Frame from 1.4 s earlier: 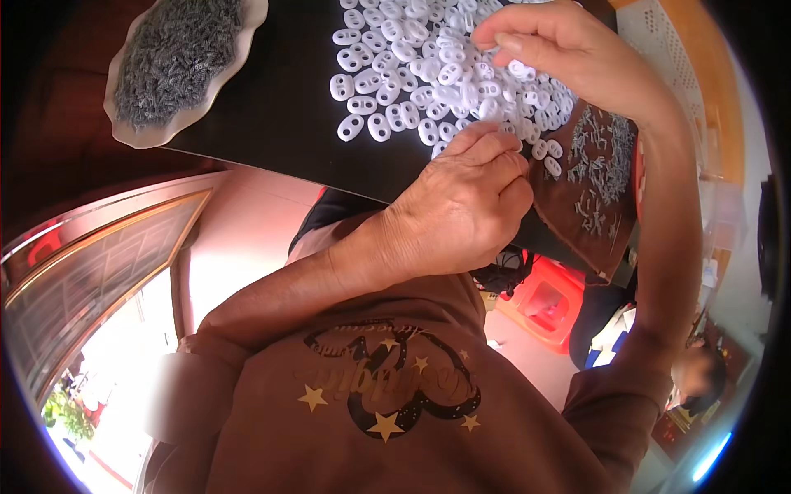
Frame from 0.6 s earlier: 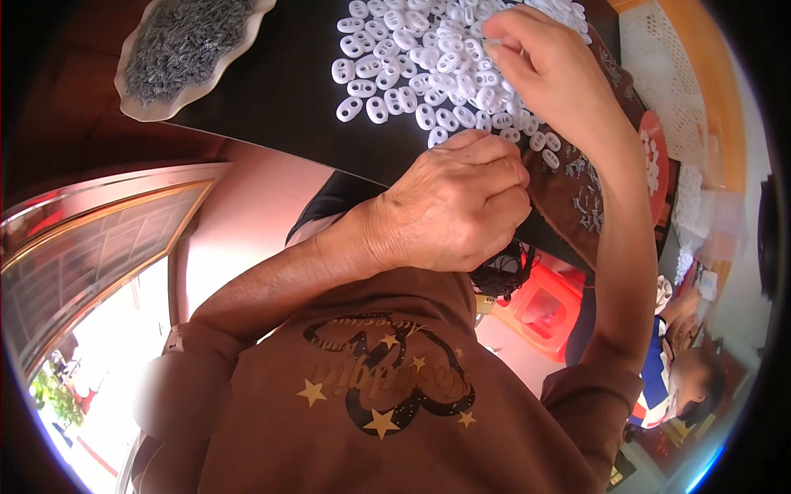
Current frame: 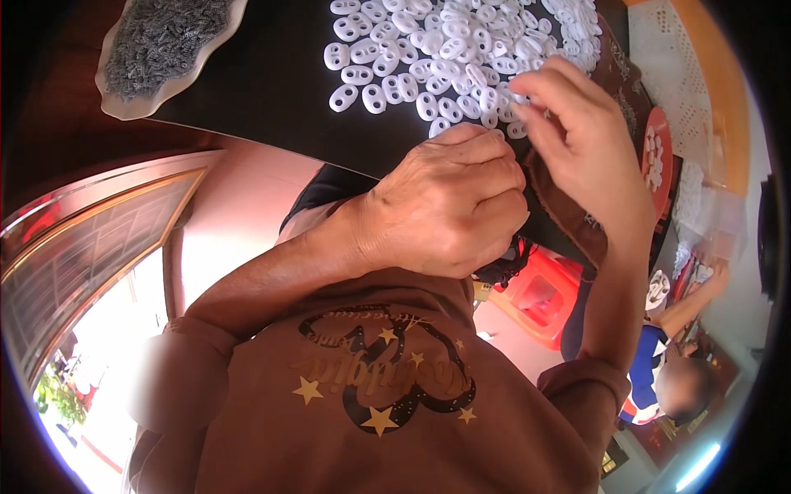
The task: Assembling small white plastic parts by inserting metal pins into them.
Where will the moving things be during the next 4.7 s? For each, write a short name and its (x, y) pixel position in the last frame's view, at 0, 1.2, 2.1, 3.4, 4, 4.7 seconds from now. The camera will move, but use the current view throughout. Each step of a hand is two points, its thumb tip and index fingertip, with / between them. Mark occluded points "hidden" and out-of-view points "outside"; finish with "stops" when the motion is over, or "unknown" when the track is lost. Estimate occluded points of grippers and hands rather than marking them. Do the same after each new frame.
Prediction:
white plastic cord-lock insert: (520, 98) (532, 159) (526, 187) (534, 203) stops
left hand: (496, 212)/(503, 205) (517, 149)/(523, 176) (513, 173)/(509, 210) (526, 207)/(519, 208) (521, 204)/(513, 210) (515, 203)/(515, 210)
right hand: (533, 109)/(526, 88) (533, 178)/(541, 148) (519, 195)/(537, 194) (610, 205)/(612, 201) (611, 188)/(614, 182) (611, 167)/(611, 159)

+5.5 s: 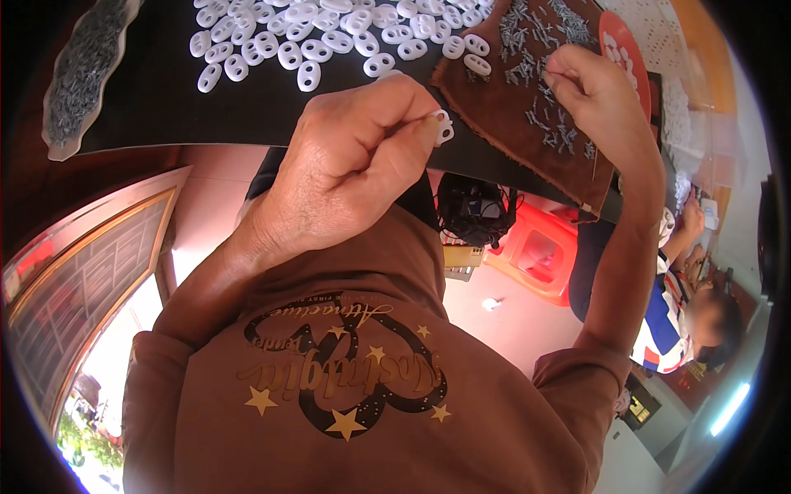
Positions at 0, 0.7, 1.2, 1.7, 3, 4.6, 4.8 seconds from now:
white plastic cord-lock insert: (442, 126) (430, 108) (423, 95) (432, 97) (424, 99) (323, 69) (327, 70)
small metal spring: hidden (550, 74) (515, 77) (453, 88) (427, 89) (337, 59) (341, 61)
white oval cord-lock shell: hidden hidden hidden hidden hidden (361, 12) (375, 2)
left hand: (418, 127)/(418, 137) (413, 110)/(431, 124) (401, 92)/(426, 105) (413, 93)/(432, 117) (413, 97)/(419, 117) (298, 75)/(318, 96) unknown
right hand: (558, 77)/(561, 73) (565, 83)/(572, 87) (464, 93)/(452, 78) (476, 78)/(471, 77) (433, 77)/(448, 95) (389, 13)/outside (394, 4)/outside

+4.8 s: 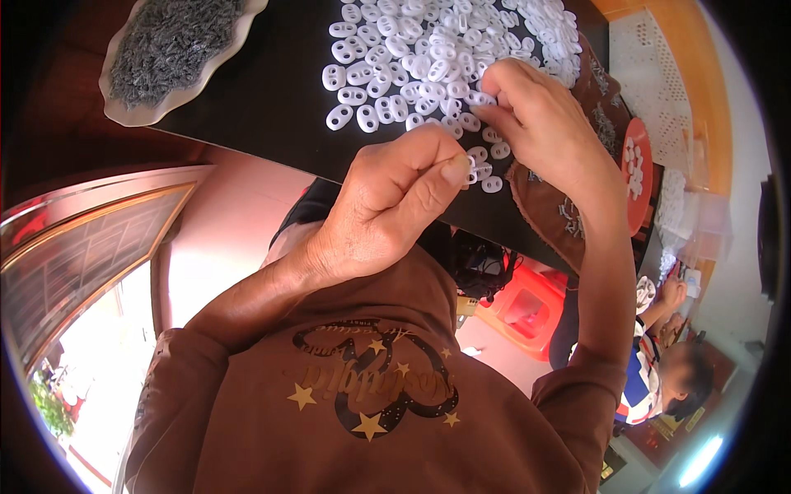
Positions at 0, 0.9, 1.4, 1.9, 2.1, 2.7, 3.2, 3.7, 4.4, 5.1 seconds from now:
white oval cord-lock shell: (482, 99) (510, 172) (509, 174) (505, 171) (503, 170) (506, 164) (489, 167) (487, 157) (481, 174) (479, 181)
right hand: (495, 105)/(500, 87) (517, 157)/(507, 178) (517, 156)/(516, 189) (509, 156)/(513, 183) (510, 153)/(514, 181) (509, 153)/(501, 156) (495, 151)/(498, 173) (481, 157)/(485, 160) (457, 181)/(474, 146) (460, 199)/(465, 209)

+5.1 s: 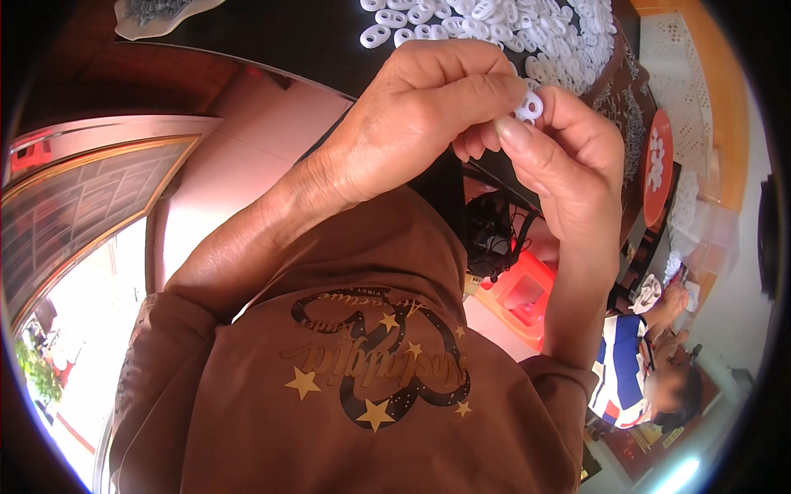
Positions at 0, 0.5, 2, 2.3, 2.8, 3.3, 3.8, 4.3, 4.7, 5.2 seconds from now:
white plastic cord-lock insert: (523, 105) (521, 124) hidden hidden hidden hidden hidden hidden hidden hidden
white oval cord-lock shell: (529, 107) (527, 127) (524, 127) (520, 127) (508, 125) (518, 121) (561, 177) (649, 187) hidden hidden
white oval cord-lock shell: hidden hidden hidden hidden hidden hidden (586, 138) (586, 138) (580, 112) (586, 131)
left hand: (514, 82)/(512, 120) (517, 98)/(510, 135) (511, 105)/(496, 132) (505, 109)/(490, 128) (491, 108)/(473, 124) (508, 99)/(494, 124) (566, 164)/(548, 188) (568, 200)/(545, 196) (548, 204)/(523, 202) (543, 202)/(522, 202)
right hand: (509, 121)/(510, 140) (511, 139)/(506, 151) (495, 132)/(523, 119) (494, 130)/(525, 131) (482, 133)/(514, 137) (498, 145)/(533, 122) (541, 180)/(565, 172) (659, 167)/(657, 162) (589, 116)/(592, 110) (594, 146)/(598, 134)

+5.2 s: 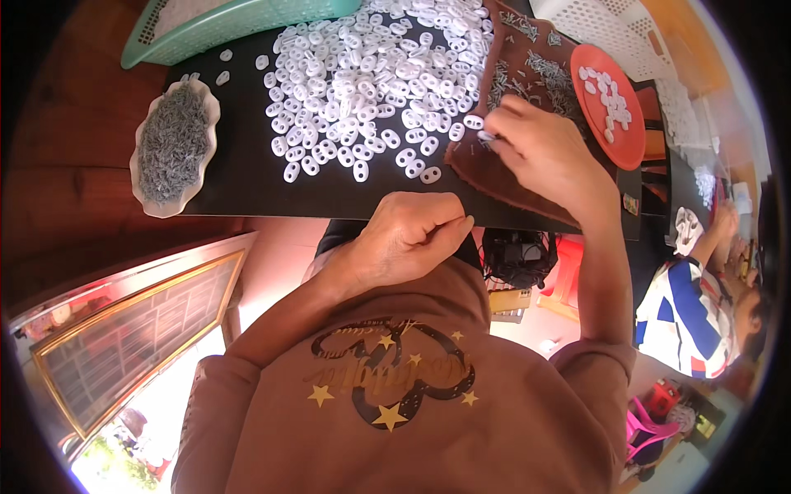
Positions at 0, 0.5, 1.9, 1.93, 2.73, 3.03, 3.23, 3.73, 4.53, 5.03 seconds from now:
white oval cord-lock shell: (487, 135) (471, 129) (514, 121) stops
white plastic cord-lock insert: hidden hidden hidden hidden (405, 140) (414, 154) (422, 162) (440, 182) (461, 186) (480, 198)
left hand: (462, 222)/(443, 231) (463, 220)/(444, 230) (462, 231)/(446, 236) (460, 229)/(444, 234) (405, 144)/(423, 161) (389, 138)/(409, 163) (427, 171)/(424, 182) (435, 195)/(435, 194) (455, 192)/(460, 202) (473, 203)/(466, 211)
right hand: (506, 141)/(503, 128) (489, 134)/(481, 120) (406, 127)/(401, 123) (405, 126)/(401, 121) (433, 153)/(422, 136) (423, 161)/(416, 139) (429, 156)/(427, 138) (453, 178)/(462, 175) (507, 167)/(512, 166) (561, 138)/(564, 135)

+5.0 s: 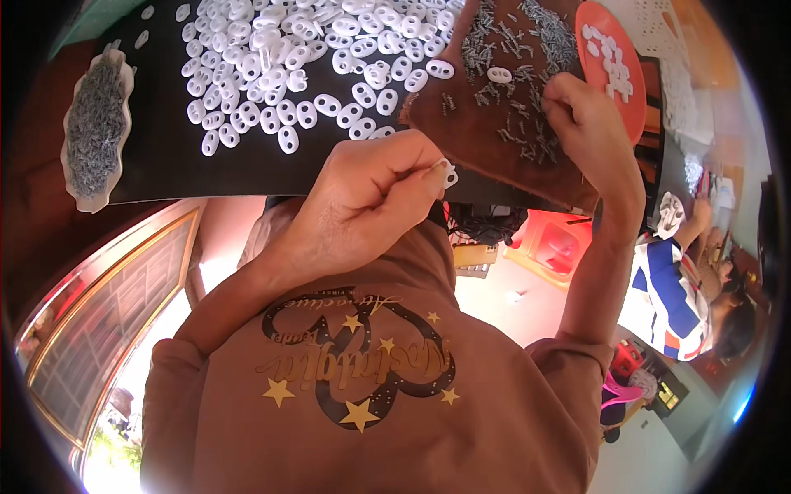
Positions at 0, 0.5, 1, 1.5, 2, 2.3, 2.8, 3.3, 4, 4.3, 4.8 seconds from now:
white plastic cord-lock insert: (446, 173) (440, 170) (451, 139) (439, 119) (429, 148) (412, 155) (382, 166) (357, 163) (353, 167) (345, 163) (343, 162)
small metal spring: hidden hidden (492, 125) (468, 131) (438, 141) (426, 146) (396, 148) (365, 152) (360, 149) stops
left hand: (436, 180)/(426, 189) (422, 169)/(426, 186) (443, 137)/(461, 150) (420, 113)/(443, 128) (413, 155)/(416, 171) (399, 161)/(396, 178) (372, 164)/(377, 184) (343, 164)/(359, 185) (338, 166)/(360, 181) (332, 162)/(348, 186) (331, 160)/(347, 186)
right hand: (553, 101)/(557, 97) (551, 95)/(553, 90) (510, 136)/(518, 127) (482, 124)/(473, 114) (453, 130)/(457, 132) (437, 135)/(445, 139) (395, 144)/(416, 151) (370, 149)/(386, 148) (345, 132)/(371, 139) (348, 128)/(375, 137) (361, 147)/(370, 142)

